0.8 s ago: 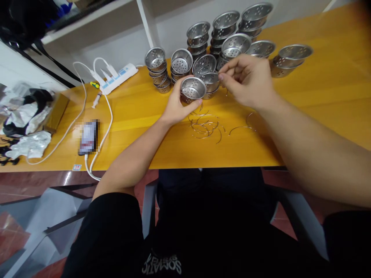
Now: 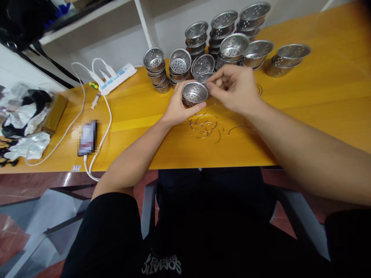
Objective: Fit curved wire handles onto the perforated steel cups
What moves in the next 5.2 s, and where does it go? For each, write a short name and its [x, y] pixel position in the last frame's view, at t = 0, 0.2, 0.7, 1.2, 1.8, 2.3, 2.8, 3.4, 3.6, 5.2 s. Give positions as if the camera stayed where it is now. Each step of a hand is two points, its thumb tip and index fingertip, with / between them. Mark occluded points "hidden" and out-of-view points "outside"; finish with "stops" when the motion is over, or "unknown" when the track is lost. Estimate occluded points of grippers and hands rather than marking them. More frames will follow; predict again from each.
perforated steel cup: [195, 94] [195, 94] [196, 95] [198, 97] [195, 98] [196, 97] [195, 94] [195, 92] [194, 93] [261, 33]
curved wire handle: [208, 86] [206, 88] [202, 90] [202, 92] [202, 94] [200, 95] [202, 92] [203, 89] hidden hidden
left hand: [201, 105]/[195, 80] [202, 104]/[197, 80] [206, 107]/[198, 78] [206, 110]/[198, 83] [199, 111]/[201, 90] [201, 111]/[200, 87] [202, 105]/[199, 77] [199, 105]/[195, 75] [200, 102]/[193, 73] [195, 101]/[195, 78]
right hand: [194, 87]/[204, 87] [193, 89]/[203, 90] [195, 88]/[203, 89] [195, 90]/[201, 89] [201, 101]/[205, 92] [197, 105]/[207, 94] [197, 104]/[203, 88] [199, 98]/[203, 91] [199, 102]/[198, 98] [257, 45]/[263, 37]

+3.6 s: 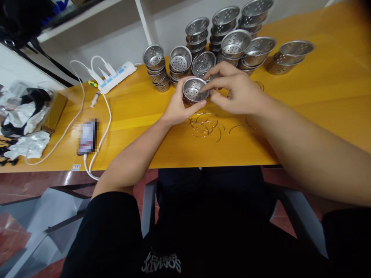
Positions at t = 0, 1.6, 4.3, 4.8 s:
perforated steel cup: [195, 91] [264, 29] hidden [268, 36]
perforated steel cup: [282, 66] hidden hidden [195, 98]
perforated steel cup: [295, 50] hidden hidden [203, 93]
left hand: [200, 101]/[193, 71] [196, 100]/[195, 76] [197, 100]/[194, 75] [205, 108]/[202, 77]
right hand: [200, 100]/[199, 96] [258, 42]/[265, 34] unknown

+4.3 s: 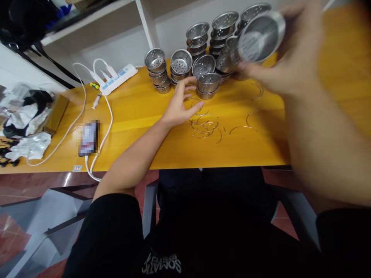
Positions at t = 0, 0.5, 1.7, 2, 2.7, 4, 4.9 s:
perforated steel cup: hidden [195, 100] [180, 87] [182, 88] [192, 91] [186, 88] [192, 91]
perforated steel cup: hidden [202, 95] [231, 93] [228, 90] stops
curved wire handle: hidden hidden hidden hidden [208, 116] [213, 98] [214, 76]
left hand: [197, 102]/[194, 77] [206, 110]/[202, 80] [188, 92]/[173, 68] [191, 93]/[176, 69] [198, 103]/[189, 74] [194, 98]/[182, 69] [202, 99]/[194, 72]

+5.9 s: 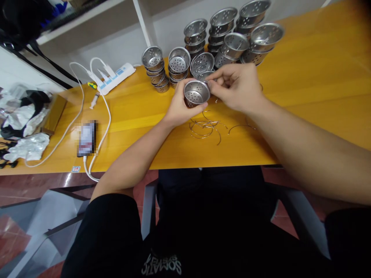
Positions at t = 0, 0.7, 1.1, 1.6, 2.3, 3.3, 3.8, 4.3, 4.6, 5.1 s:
perforated steel cup: [197, 94] [197, 95] [198, 97] [196, 96] [194, 94] [194, 90] [182, 87] [169, 91] [159, 95] [147, 91]
curved wire handle: [205, 82] [202, 88] [202, 90] [202, 92] [202, 90] [202, 91] hidden hidden hidden hidden
left hand: [202, 103]/[195, 77] [207, 110]/[197, 79] [207, 104]/[201, 85] [205, 108]/[199, 86] [204, 104]/[198, 82] [198, 101]/[193, 77] [192, 93]/[179, 76] [176, 99]/[166, 84] [166, 101]/[156, 91] [160, 89]/[135, 77]
right hand: [199, 85]/[204, 85] [195, 88]/[201, 91] [195, 86]/[202, 91] [199, 101]/[207, 92] [197, 100]/[203, 89] [204, 98]/[200, 93] [232, 53]/[234, 53] [233, 60]/[235, 61] [234, 67]/[230, 66] [228, 98]/[227, 91]

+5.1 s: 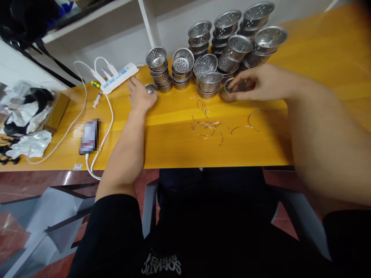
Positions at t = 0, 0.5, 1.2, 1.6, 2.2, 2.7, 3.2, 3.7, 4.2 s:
perforated steel cup: [232, 90] [231, 75] [194, 94] [187, 91] [190, 91] [191, 90] [188, 89] stops
curved wire handle: hidden hidden hidden hidden [215, 110] [213, 110] [213, 113] [212, 112] [212, 96]
left hand: [162, 89]/[138, 76] [197, 98]/[194, 90] [203, 104]/[192, 75] [198, 100]/[186, 73] [196, 103]/[188, 79] [195, 104]/[188, 76] [195, 99]/[186, 73] [195, 96]/[185, 74] [194, 96]/[184, 71]
right hand: [230, 99]/[229, 92] [231, 90]/[239, 81] [202, 102]/[198, 100] [201, 117]/[201, 108] [222, 113]/[221, 114] [214, 109]/[213, 106] [220, 113]/[219, 116] [219, 117]/[221, 115] [211, 95]/[209, 96]

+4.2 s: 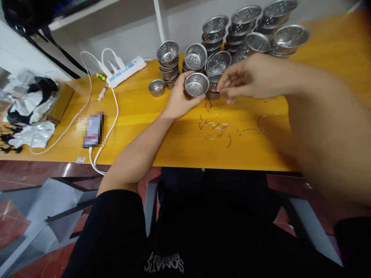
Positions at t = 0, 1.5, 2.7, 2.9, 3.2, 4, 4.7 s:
perforated steel cup: [197, 86] [204, 93] [201, 91] [200, 91] [199, 90] [202, 88] [201, 87]
curved wire handle: [223, 95] [207, 87] [207, 88] [207, 88] [208, 91] [223, 60] [224, 62]
left hand: [203, 94]/[194, 67] [212, 107]/[205, 79] [208, 104]/[204, 78] [208, 103]/[204, 78] [209, 104]/[203, 73] [210, 101]/[203, 71] [210, 100]/[201, 69]
right hand: [221, 94]/[219, 95] [204, 81]/[198, 82] [200, 92]/[210, 89] [199, 94]/[209, 90] [212, 95]/[204, 91] [226, 59]/[222, 63] [227, 64]/[220, 60]

